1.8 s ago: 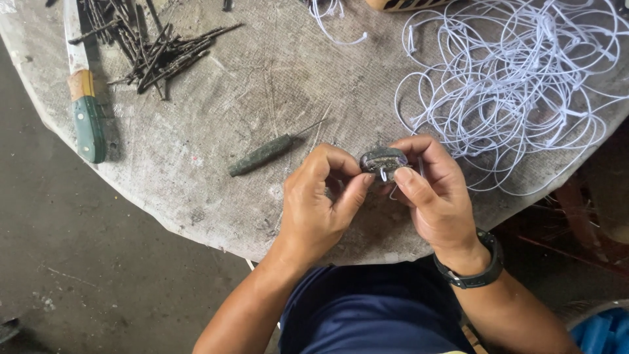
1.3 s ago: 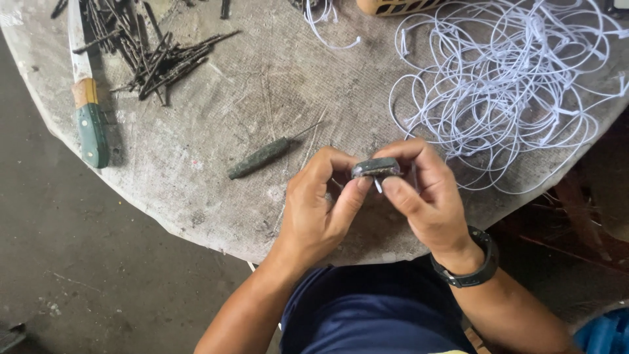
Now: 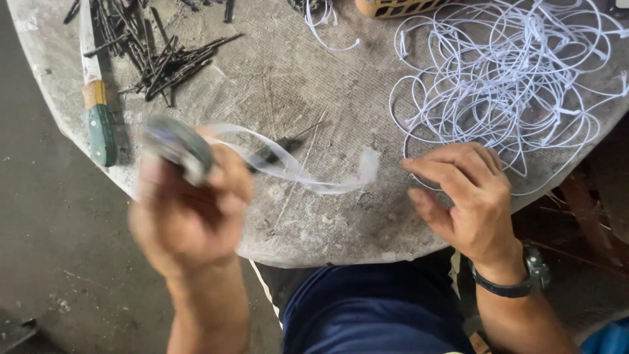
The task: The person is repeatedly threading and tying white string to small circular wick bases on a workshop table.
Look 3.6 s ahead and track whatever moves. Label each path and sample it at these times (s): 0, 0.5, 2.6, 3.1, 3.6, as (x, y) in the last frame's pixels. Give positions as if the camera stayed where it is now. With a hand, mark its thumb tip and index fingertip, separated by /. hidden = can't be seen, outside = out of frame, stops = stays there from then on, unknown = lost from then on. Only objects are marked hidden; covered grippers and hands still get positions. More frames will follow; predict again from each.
dark round wick base: (180, 149) (285, 8) outside stops
green-handled awl: (274, 152) (274, 152) (277, 154) (331, 180) (342, 179)
left hand: (158, 159)/(189, 147) (283, 3)/outside (287, 163)/(272, 146) (325, 187)/(335, 167) (332, 190)/(345, 170)
right hand: (412, 196)/(413, 171) (392, 217)/(388, 192) unknown

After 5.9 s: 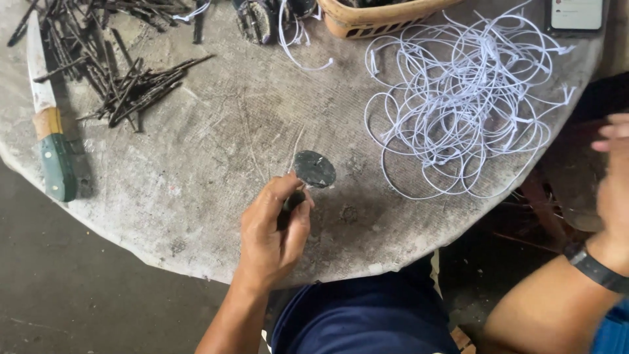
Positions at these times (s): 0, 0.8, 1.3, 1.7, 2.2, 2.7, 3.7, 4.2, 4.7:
green-handled awl: (292, 203) (289, 201) (311, 218) (331, 234) (310, 239) (303, 230) (319, 222) (330, 210) (328, 213)
dark round wick base: (314, 169) (310, 166) (343, 190) (369, 220) (344, 221) (334, 213) (349, 208) (355, 198) (357, 186)
white string loop: hidden hidden (458, 240) (399, 245) (380, 208) (380, 198) (387, 205) (376, 219) (363, 201)
left hand: (301, 202)/(303, 183) (299, 202)/(297, 180) (319, 210)/(328, 198) (338, 232)/(351, 225) (330, 236)/(336, 231) (327, 226)/(330, 224) (343, 216)/(343, 214) (345, 212)/(349, 196) (337, 215)/(346, 200)

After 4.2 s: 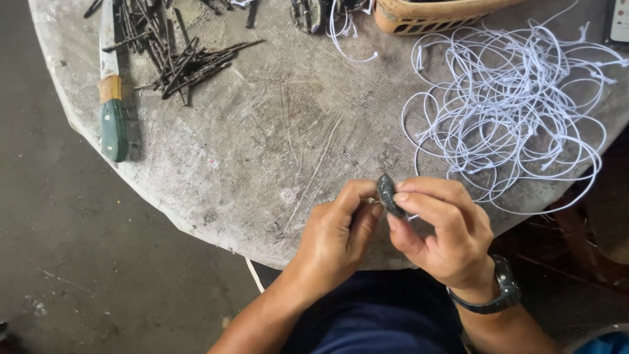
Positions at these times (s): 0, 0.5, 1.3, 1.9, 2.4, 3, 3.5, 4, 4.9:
green-handled awl: (366, 204) (364, 206) (279, 177) stops
dark round wick base: (390, 196) (395, 184) (376, 184) (372, 190) (370, 188) (378, 165) (378, 163) (377, 164) (390, 171)
white string loop: (411, 217) (401, 199) (379, 193) (373, 197) (372, 196) (405, 176) (408, 178) (407, 179) (396, 182)
thin dark stick: hidden hidden hidden hidden hidden hidden (351, 175) (359, 174) (383, 177)
left hand: (377, 209)/(383, 193) (369, 211)/(380, 197) (219, 88)/(213, 85) (163, 84)/(167, 76) (169, 61)/(167, 66) (288, 139)/(290, 142) (341, 177)/(341, 175) (352, 177)/(351, 171) (377, 189)/(369, 166)
right hand: (393, 216)/(403, 198) (401, 193)/(401, 177) (383, 189)/(377, 179) (376, 195)/(371, 184) (376, 194)/(369, 183) (387, 178)/(385, 142) (389, 178)/(387, 141) (387, 178)/(385, 141) (398, 177)/(398, 157)

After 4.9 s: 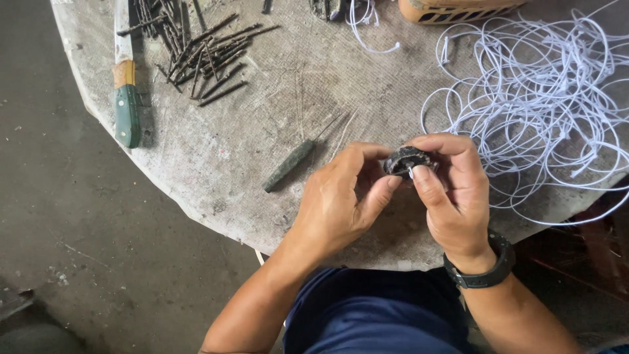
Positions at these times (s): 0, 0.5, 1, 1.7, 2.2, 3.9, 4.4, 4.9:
green-handled awl: (291, 164) (291, 164) (291, 164) (291, 164) (291, 164) (308, 153) (308, 153) (371, 200)
dark round wick base: (409, 161) (367, 161) (284, 132) (211, 147) outside (327, 22) (327, 22) hidden
white string loop: (413, 174) (376, 201) (344, 160) (307, 166) hidden outside outside hidden
thin dark stick: (401, 167) (369, 162) (286, 131) (208, 147) hidden hidden hidden hidden
left hand: (394, 180)/(386, 155) (350, 169)/(356, 177) (267, 143)/(282, 144) (190, 156)/(216, 175) outside (322, 152)/(312, 141) (323, 150)/(310, 142) (365, 203)/(363, 199)
right hand: (417, 168)/(418, 148) (375, 197)/(378, 171) (377, 195)/(361, 208) (364, 190)/(368, 194) (374, 199)/(361, 169) outside outside (444, 205)/(424, 171)

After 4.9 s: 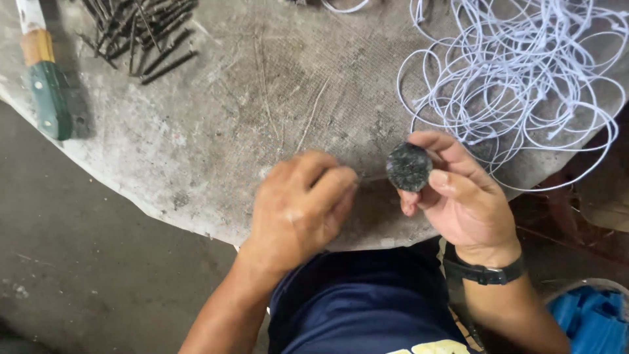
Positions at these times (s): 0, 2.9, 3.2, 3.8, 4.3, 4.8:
green-handled awl: (360, 180) hidden hidden (372, 167) (368, 169) (375, 171)
dark round wick base: hidden hidden (437, 163) (403, 155) (399, 160) (392, 166)
left hand: (352, 183)/(349, 179) (314, 165)/(310, 165) (322, 161)/(320, 160) (361, 170)/(360, 170) (354, 173)/(356, 174) (361, 177)/(357, 180)

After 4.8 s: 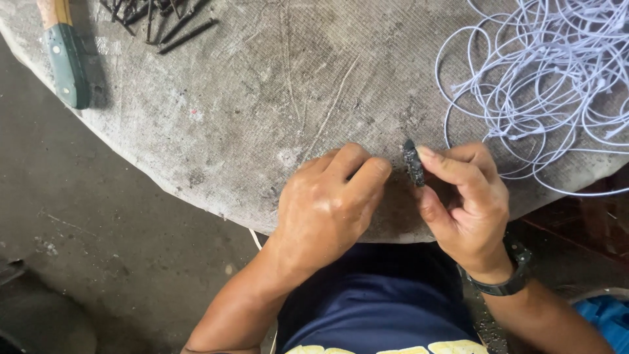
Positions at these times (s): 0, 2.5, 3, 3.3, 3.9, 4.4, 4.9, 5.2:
green-handled awl: (395, 169) hidden hidden hidden (360, 209) (327, 185) (317, 179) (321, 177)
dark round wick base: (414, 163) (394, 170) (420, 204) (414, 207) (398, 193) (355, 163) (346, 154) (352, 152)
white string loop: hidden (488, 235) (463, 228) (461, 215) (462, 186) (459, 147) (462, 144) (447, 157)
left hand: (379, 174)/(375, 177) (375, 168)/(375, 170) (397, 199)/(399, 201) (385, 203)/(388, 206) (380, 193)/(376, 195) (345, 175)/(342, 169) (337, 167)/(336, 158) (338, 163)/(341, 159)
right hand: (420, 190)/(426, 155) outside outside outside outside/(611, 146) (628, 128)/outside outside outside

